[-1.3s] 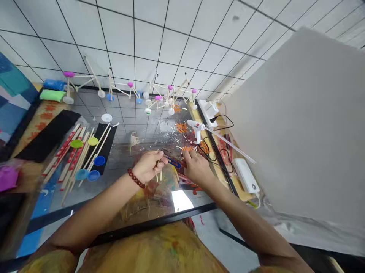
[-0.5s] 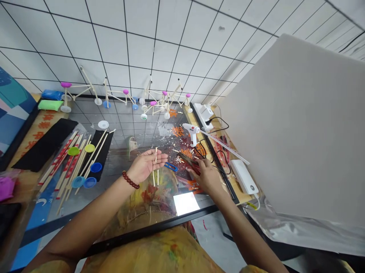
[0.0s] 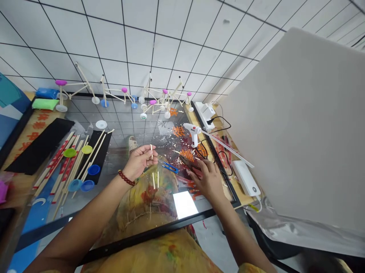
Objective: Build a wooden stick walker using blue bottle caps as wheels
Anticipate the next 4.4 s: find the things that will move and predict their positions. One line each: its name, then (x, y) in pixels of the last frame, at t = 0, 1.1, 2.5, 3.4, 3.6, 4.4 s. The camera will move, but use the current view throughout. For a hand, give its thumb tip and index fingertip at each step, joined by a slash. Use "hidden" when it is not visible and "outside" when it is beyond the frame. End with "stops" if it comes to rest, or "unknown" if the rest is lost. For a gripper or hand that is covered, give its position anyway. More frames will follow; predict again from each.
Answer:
blue utility knife: (171, 168) (168, 155) (167, 160) (170, 161) (173, 156) (168, 160)
shortest wooden stick piece: (152, 152) (161, 155) (158, 158) (156, 158) (157, 154) (159, 155)
left hand: (156, 152)/(155, 148) (163, 159)/(164, 158) (160, 160)/(160, 165) (157, 159)/(156, 167) (158, 154)/(159, 156) (160, 155)/(159, 156)
right hand: (188, 171)/(194, 161) (167, 159)/(166, 154) (166, 164)/(169, 169) (170, 165)/(170, 169) (171, 160)/(172, 162) (166, 165)/(163, 159)

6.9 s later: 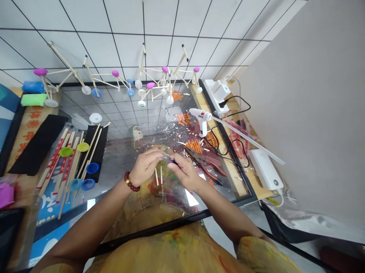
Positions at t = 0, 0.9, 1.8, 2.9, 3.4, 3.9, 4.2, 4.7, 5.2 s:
right hand: (168, 164)/(168, 166) (170, 159)/(168, 157) (170, 158)/(169, 161) (169, 158)/(169, 154) (168, 161)/(167, 157) (168, 162)/(168, 163) (168, 162)/(168, 162) (169, 161)/(168, 163) (170, 160)/(168, 157)

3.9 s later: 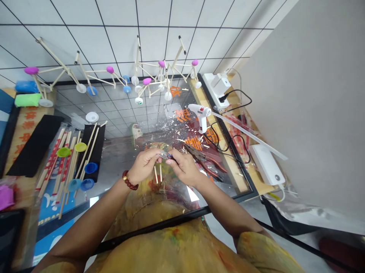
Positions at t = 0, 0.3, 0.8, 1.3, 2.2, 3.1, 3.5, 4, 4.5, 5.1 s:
blue utility knife: (169, 156) (168, 156) (168, 155) (170, 154) (171, 156) (172, 154) (169, 156) (169, 155) (173, 149) (180, 170)
shortest wooden stick piece: (160, 155) (159, 155) (161, 155) (162, 150) (162, 152) (162, 151) (162, 151) (161, 150) (151, 145) (150, 149)
left hand: (160, 154)/(164, 160) (161, 154)/(162, 163) (162, 154)/(162, 163) (161, 152)/(165, 152) (160, 155)/(167, 154) (161, 153)/(164, 153) (159, 154)/(166, 153) (160, 153)/(165, 153) (153, 143)/(154, 139) (151, 145)/(150, 143)
right hand: (167, 160)/(167, 161) (167, 160)/(167, 160) (168, 159)/(167, 161) (168, 158)/(167, 155) (167, 160)/(167, 162) (168, 158)/(167, 157) (167, 160)/(167, 163) (166, 159)/(164, 159) (169, 151)/(171, 147) (180, 170)/(181, 168)

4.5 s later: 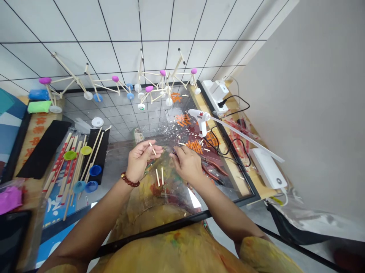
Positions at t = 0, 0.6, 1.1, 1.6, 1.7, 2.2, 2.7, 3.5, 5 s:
blue utility knife: (174, 152) (182, 173) (210, 188) (243, 179) (242, 181) (239, 191) stops
shortest wooden stick piece: (153, 149) (152, 152) (152, 153) (153, 153) (154, 153) (154, 152) (155, 153) (158, 156) (155, 153)
short wooden stick piece: (157, 177) (157, 177) (157, 177) (157, 177) (157, 177) (157, 177) (157, 177) (157, 177) (167, 160)
short wooden stick piece: (163, 176) (163, 176) (163, 176) (163, 176) (163, 176) (156, 169) (164, 155) (160, 160) (157, 154)
left hand: (155, 147)/(156, 143) (154, 148)/(153, 146) (153, 149)/(153, 146) (156, 150)/(154, 145) (159, 151)/(156, 145) (160, 154)/(157, 147) (158, 154)/(156, 147) (161, 159)/(160, 153) (162, 154)/(158, 150)
right hand: (171, 155)/(172, 150) (181, 173)/(182, 171) (212, 188)/(213, 185) (231, 172)/(232, 170) (215, 170)/(214, 168) (161, 172)/(161, 174) (163, 161)/(166, 157) (157, 161)/(162, 160) (164, 161)/(168, 162)

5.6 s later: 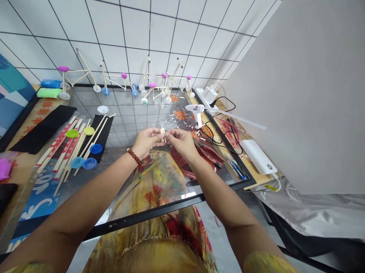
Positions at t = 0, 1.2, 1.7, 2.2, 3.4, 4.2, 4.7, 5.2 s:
shortest wooden stick piece: (162, 135) (163, 136) (163, 134) (154, 129) (159, 137) (155, 134) stops
short wooden stick piece: (164, 135) (164, 136) (168, 140) (161, 148) (163, 148) (162, 147) (163, 138) (163, 137)
short wooden stick piece: (163, 135) (164, 137) (167, 139) (160, 146) (166, 130) (162, 122) stops
left hand: (169, 135)/(163, 133) (171, 137)/(167, 135) (169, 136)/(167, 136) (160, 127)/(156, 127) (165, 132)/(162, 130) (159, 125)/(155, 126) stops
right hand: (164, 134)/(163, 138) (162, 146)/(161, 130) (168, 132)/(171, 135) (163, 144)/(165, 142) (174, 132)/(169, 133) (166, 146)/(166, 149) (166, 137)/(166, 139) (164, 137)/(167, 129)

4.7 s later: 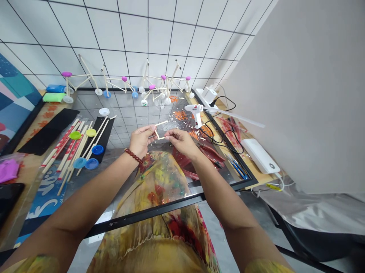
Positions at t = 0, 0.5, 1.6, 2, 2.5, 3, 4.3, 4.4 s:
shortest wooden stick piece: (157, 134) (157, 133) (158, 136) (162, 136) (161, 141) (163, 142) (162, 141) (163, 137)
short wooden stick piece: (162, 138) (162, 137) (163, 158) stops
short wooden stick piece: (161, 123) (162, 123) (163, 125) (166, 128) (164, 127) (163, 126) (156, 128) (157, 129)
left hand: (159, 126)/(156, 128) (159, 125)/(156, 128) (160, 127)/(157, 130) (163, 130)/(160, 132) (160, 129)/(157, 130) (160, 128)/(156, 130) (163, 130)/(158, 132) (164, 131)/(159, 134)
right hand: (166, 137)/(165, 139) (163, 137)/(166, 129) (158, 146)/(160, 144) (164, 141)/(164, 141) (168, 147)/(165, 147) (169, 148)/(167, 147) (167, 143)/(165, 145) (169, 138)/(166, 140)

